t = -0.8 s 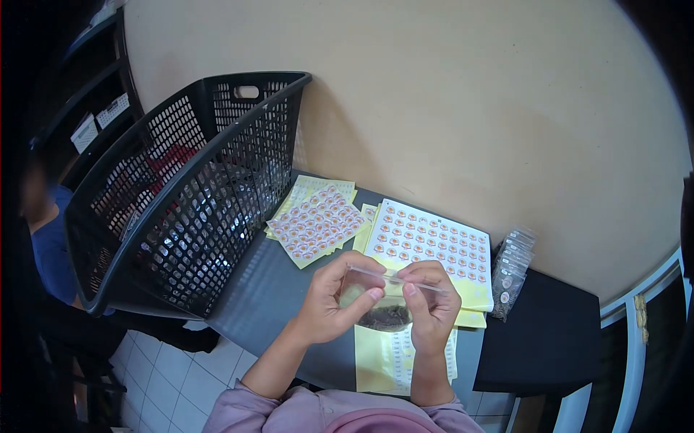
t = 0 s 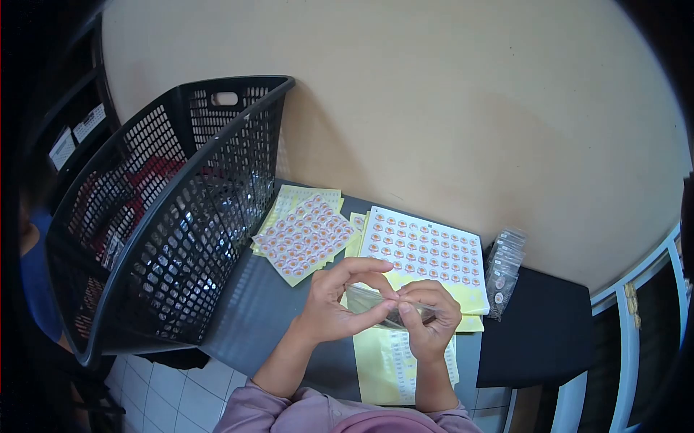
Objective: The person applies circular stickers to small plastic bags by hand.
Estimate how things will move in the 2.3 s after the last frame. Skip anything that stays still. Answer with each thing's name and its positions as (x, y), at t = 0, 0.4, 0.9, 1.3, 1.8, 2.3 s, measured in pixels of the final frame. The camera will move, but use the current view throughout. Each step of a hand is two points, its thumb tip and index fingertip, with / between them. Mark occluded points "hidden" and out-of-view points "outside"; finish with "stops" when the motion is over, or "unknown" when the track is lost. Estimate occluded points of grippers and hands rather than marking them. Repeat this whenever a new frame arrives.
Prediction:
small clear plastic bag with dark contents: (386, 306) (394, 301) (396, 293) (397, 283) (406, 282) (381, 306)
left hand: (391, 306)/(385, 268) (392, 291)/(382, 258) (394, 279)/(379, 243) (386, 270)/(366, 231) (381, 267)/(364, 230) (370, 290)/(350, 238)
right hand: (397, 303)/(401, 298) (401, 291)/(405, 286) (401, 281)/(405, 277) (416, 272)/(409, 272) (424, 274)/(420, 271) (397, 297)/(402, 287)

